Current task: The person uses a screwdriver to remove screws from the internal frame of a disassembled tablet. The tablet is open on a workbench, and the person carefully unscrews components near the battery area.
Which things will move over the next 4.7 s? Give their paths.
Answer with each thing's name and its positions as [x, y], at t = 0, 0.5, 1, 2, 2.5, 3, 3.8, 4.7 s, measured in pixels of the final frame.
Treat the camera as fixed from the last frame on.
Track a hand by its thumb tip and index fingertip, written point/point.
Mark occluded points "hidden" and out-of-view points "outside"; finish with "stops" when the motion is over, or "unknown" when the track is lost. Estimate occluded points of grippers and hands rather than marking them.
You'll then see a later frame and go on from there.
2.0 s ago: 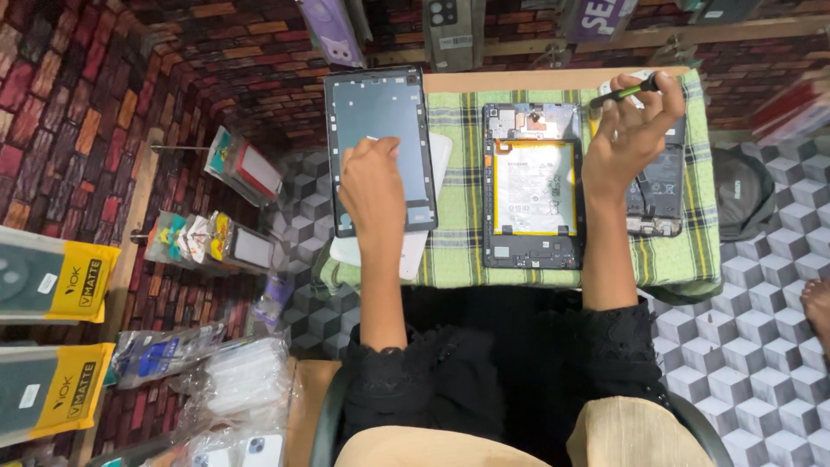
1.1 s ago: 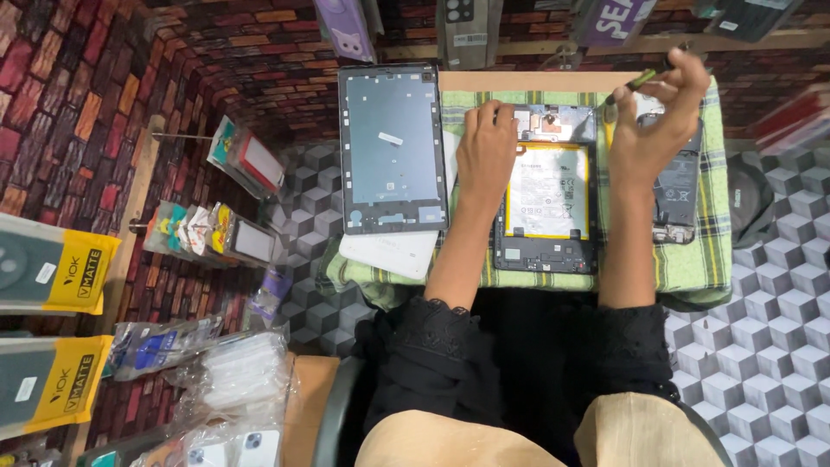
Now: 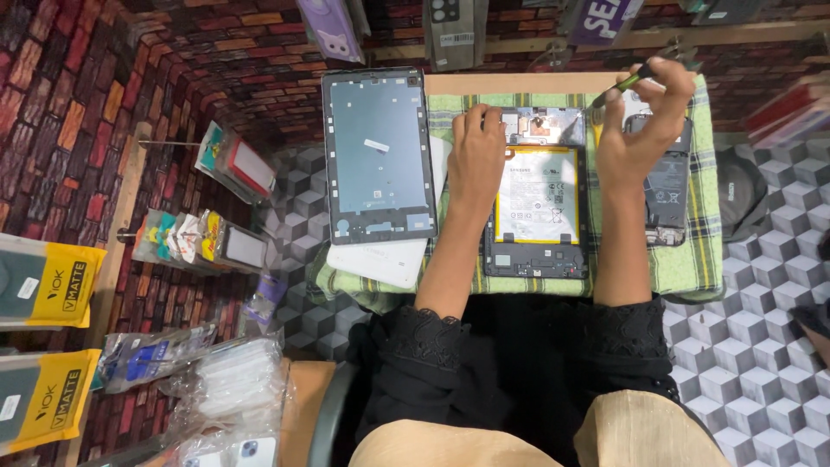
black and green screwdriver: [622, 84] [627, 85] [616, 86] [629, 83] [594, 93] [566, 101] [574, 99] [547, 114]
left hand: [505, 128]/[496, 115] [502, 128]/[494, 114] [500, 128]/[493, 115] [498, 125]/[492, 112] [518, 128]/[517, 120] [409, 146]/[410, 136] [507, 143]/[491, 105] [478, 142]/[487, 109]
right hand: [616, 89]/[653, 59] [615, 91]/[658, 65] [614, 96]/[644, 66] [606, 90]/[665, 61] [570, 105]/[654, 71] [545, 111]/[606, 79] [551, 105]/[619, 67] [530, 123]/[577, 82]

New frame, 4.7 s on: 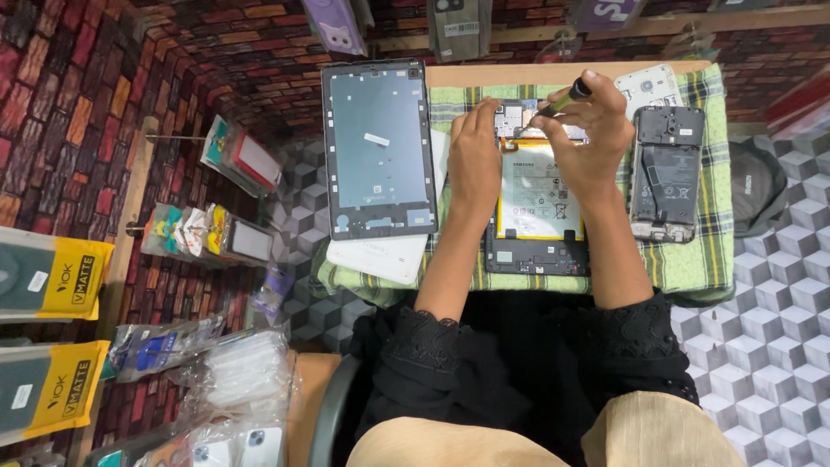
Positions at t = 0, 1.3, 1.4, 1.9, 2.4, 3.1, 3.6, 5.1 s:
right hand: [537, 115]/[586, 73] [543, 110]/[577, 75] [552, 118]/[579, 86] [536, 118]/[566, 87] [555, 111]/[584, 77] [561, 116]/[594, 75] [538, 117]/[579, 81] [541, 110]/[578, 73]

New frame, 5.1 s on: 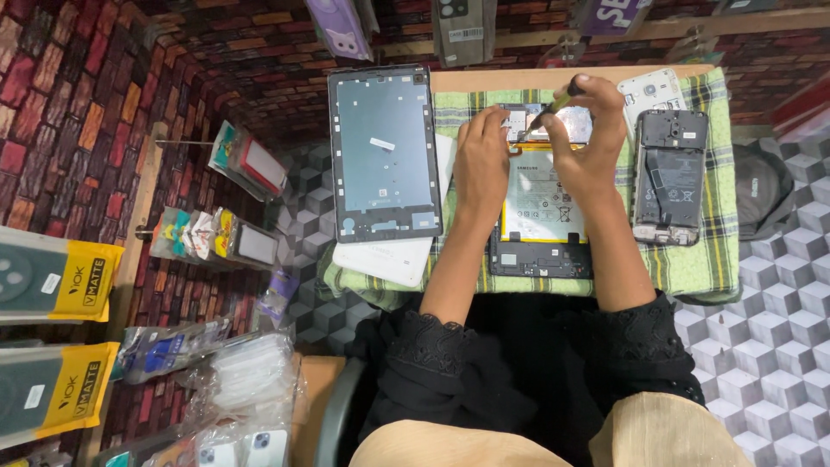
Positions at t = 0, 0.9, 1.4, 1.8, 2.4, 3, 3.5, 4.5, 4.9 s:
black and green screwdriver: [550, 109] [548, 111] [565, 106] [597, 102] [551, 105] [547, 105] [601, 76] [533, 86] [528, 86]
left hand: [503, 132]/[504, 113] [505, 130]/[501, 107] [514, 137]/[516, 122] [498, 124]/[493, 117] [447, 122]/[435, 121] [463, 124]/[467, 108] [509, 132]/[495, 110] [527, 139]/[492, 104] [522, 140]/[490, 103]
right hand: [544, 113]/[581, 76] [539, 122]/[575, 89] [554, 109]/[600, 80] [584, 106]/[626, 89] [541, 136]/[547, 122] [545, 135]/[547, 132] [590, 99]/[571, 81] [531, 78]/[563, 48] [527, 82]/[554, 51]

